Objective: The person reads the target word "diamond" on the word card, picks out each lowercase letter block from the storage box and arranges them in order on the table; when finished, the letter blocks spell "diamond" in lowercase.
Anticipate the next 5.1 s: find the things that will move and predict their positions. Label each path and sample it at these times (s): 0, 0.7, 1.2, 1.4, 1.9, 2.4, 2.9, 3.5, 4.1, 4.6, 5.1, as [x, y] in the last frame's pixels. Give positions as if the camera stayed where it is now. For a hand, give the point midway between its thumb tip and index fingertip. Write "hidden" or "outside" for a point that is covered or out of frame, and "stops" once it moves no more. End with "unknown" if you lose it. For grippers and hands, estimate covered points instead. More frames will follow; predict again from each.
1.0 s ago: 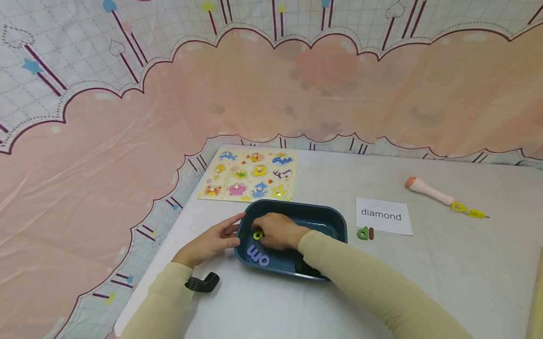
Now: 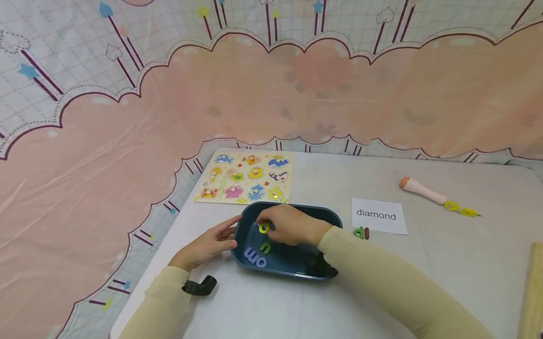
yellow letter a block: [265, 227] [304, 216] [335, 212] [349, 209] [371, 214] [378, 224] [377, 231] stops
right hand: [256, 229] [297, 217] [330, 212] [344, 210] [366, 214] [373, 223] [371, 229] [369, 231] [368, 233] [368, 233] [372, 224]

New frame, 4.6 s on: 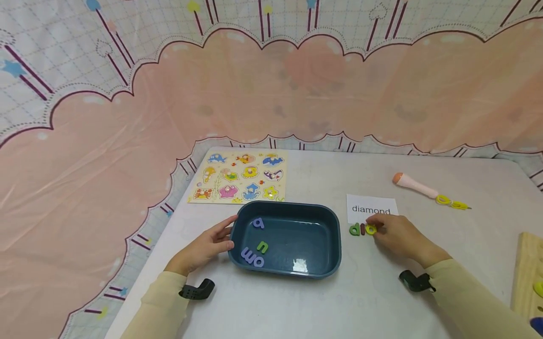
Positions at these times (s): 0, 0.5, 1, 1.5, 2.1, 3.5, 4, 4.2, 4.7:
right hand: [364, 229] [367, 220] [363, 214] [344, 213] [316, 213] [259, 226] [247, 240] [244, 242] [242, 248]

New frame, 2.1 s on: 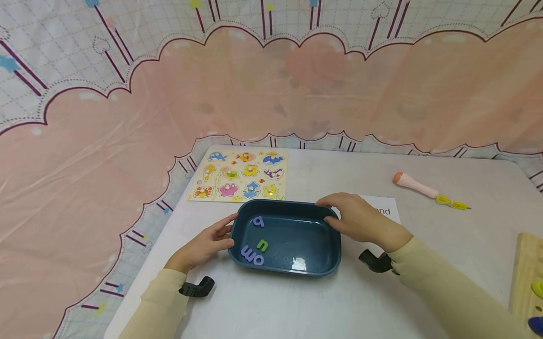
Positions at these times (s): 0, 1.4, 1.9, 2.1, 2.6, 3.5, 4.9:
right hand: [316, 212] [259, 225] [247, 238] [244, 240] [242, 246] [239, 254] [243, 238]

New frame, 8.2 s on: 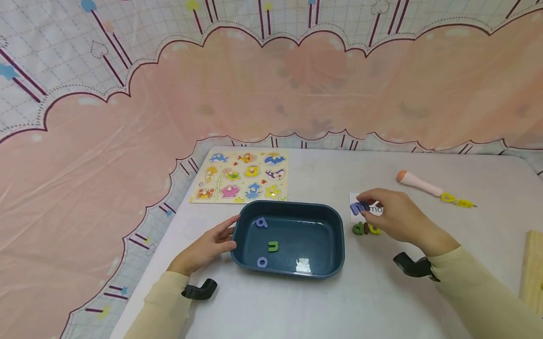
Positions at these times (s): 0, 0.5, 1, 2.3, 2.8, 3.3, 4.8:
purple letter m block: [359, 207] [377, 219] [387, 227] [390, 230] stops
right hand: [354, 207] [370, 219] [379, 228] [382, 231] [383, 230] [382, 230] [382, 217]

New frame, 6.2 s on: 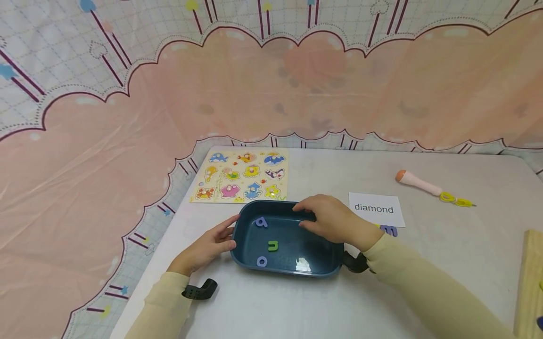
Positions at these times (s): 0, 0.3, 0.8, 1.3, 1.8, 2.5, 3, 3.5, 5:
right hand: [292, 218] [280, 222] [264, 230] [261, 240] [260, 246] [259, 251] [256, 254] [255, 258] [251, 263]

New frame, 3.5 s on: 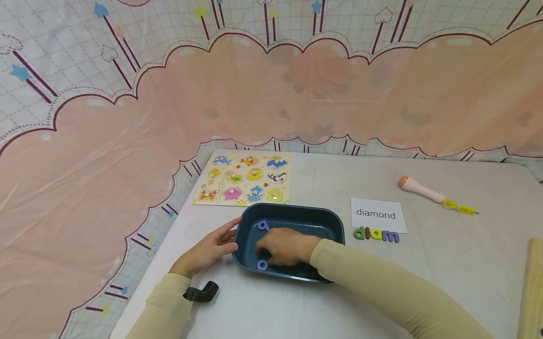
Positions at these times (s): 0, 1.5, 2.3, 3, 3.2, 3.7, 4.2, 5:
purple letter o block: [262, 265] [261, 263] [261, 260] [278, 237] [294, 228] [329, 211] [363, 208] [397, 222]
right hand: [256, 260] [252, 265] [252, 261] [270, 241] [285, 230] [322, 211] [357, 209] [387, 222]

